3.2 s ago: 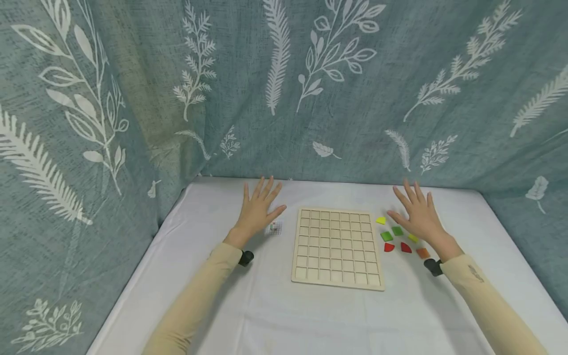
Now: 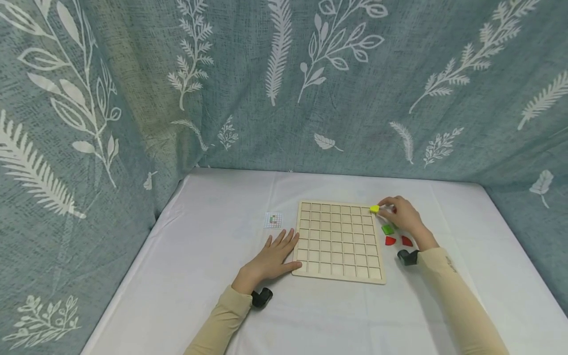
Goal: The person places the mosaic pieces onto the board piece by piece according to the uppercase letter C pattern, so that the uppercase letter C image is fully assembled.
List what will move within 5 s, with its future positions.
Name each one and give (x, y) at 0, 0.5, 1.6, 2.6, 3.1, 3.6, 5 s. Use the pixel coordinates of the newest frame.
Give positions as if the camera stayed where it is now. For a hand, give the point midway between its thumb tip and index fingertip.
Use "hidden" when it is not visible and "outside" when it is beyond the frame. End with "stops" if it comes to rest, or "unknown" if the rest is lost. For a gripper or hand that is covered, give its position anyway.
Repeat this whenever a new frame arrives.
yellow quarter-circle tile: (375, 209) (362, 208) (338, 212) (327, 215) stops
right hand: (364, 208) (352, 208) (328, 211) (318, 215) (317, 215) (319, 214) (368, 205)

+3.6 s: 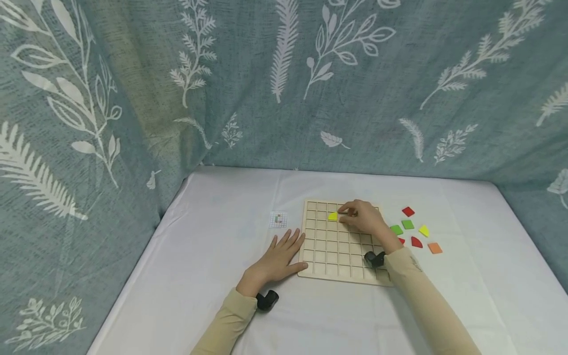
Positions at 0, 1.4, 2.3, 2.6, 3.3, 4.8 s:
red square tile: (408, 211) (408, 211) (408, 210) (408, 211) (407, 210) (368, 210)
right hand: (326, 214) (376, 204) (395, 211) (396, 212) (396, 211) (357, 209)

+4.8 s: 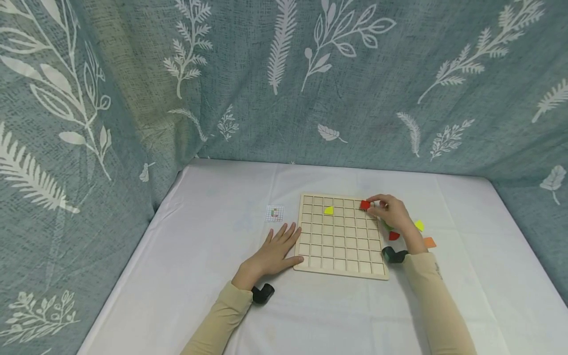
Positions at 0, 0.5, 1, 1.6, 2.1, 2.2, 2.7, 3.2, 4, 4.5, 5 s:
red square tile: (365, 205) (350, 207) (340, 209) stops
right hand: (354, 204) (339, 206) (329, 207) (328, 210) (328, 210) (328, 210) (334, 210) (350, 208) (379, 214) (396, 219) (403, 222)

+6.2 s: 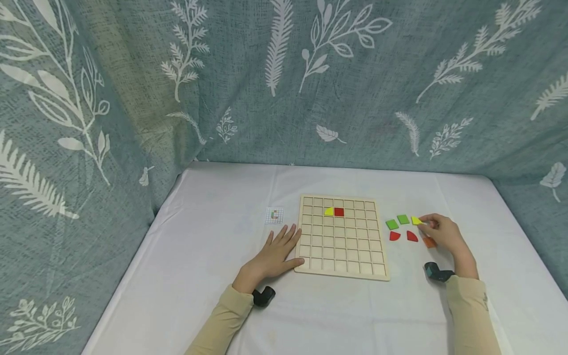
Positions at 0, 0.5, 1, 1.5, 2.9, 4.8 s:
yellow quarter-circle tile: (416, 221) (415, 220) (409, 215) (386, 208) (348, 211) (349, 212)
right hand: (405, 221) (401, 220) (395, 216) (371, 210) (336, 211) (367, 211)

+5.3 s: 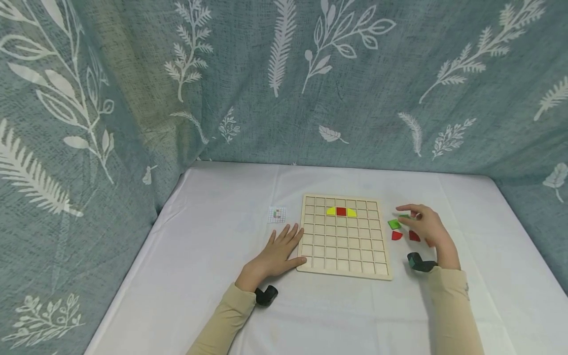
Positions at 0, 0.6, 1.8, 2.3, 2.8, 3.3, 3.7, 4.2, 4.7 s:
green square tile: (404, 217) (405, 218) (388, 212) (371, 213) (355, 213) (339, 215) (331, 219) stops
right hand: (383, 213) (392, 219) (375, 213) (359, 213) (344, 213) (328, 214) (320, 218) stops

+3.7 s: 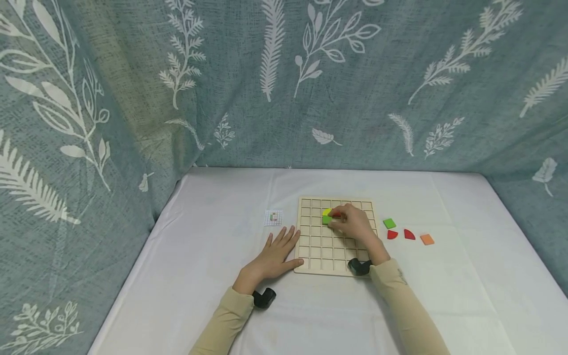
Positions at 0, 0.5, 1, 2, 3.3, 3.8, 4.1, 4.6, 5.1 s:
green square tile: (390, 223) (390, 223) (390, 223) (390, 223) (390, 223) (388, 224) (388, 223) (387, 219) (380, 217)
right hand: (316, 219) (315, 219) (317, 220) (350, 215) (378, 221) (378, 221) (378, 222) (377, 218) (369, 217)

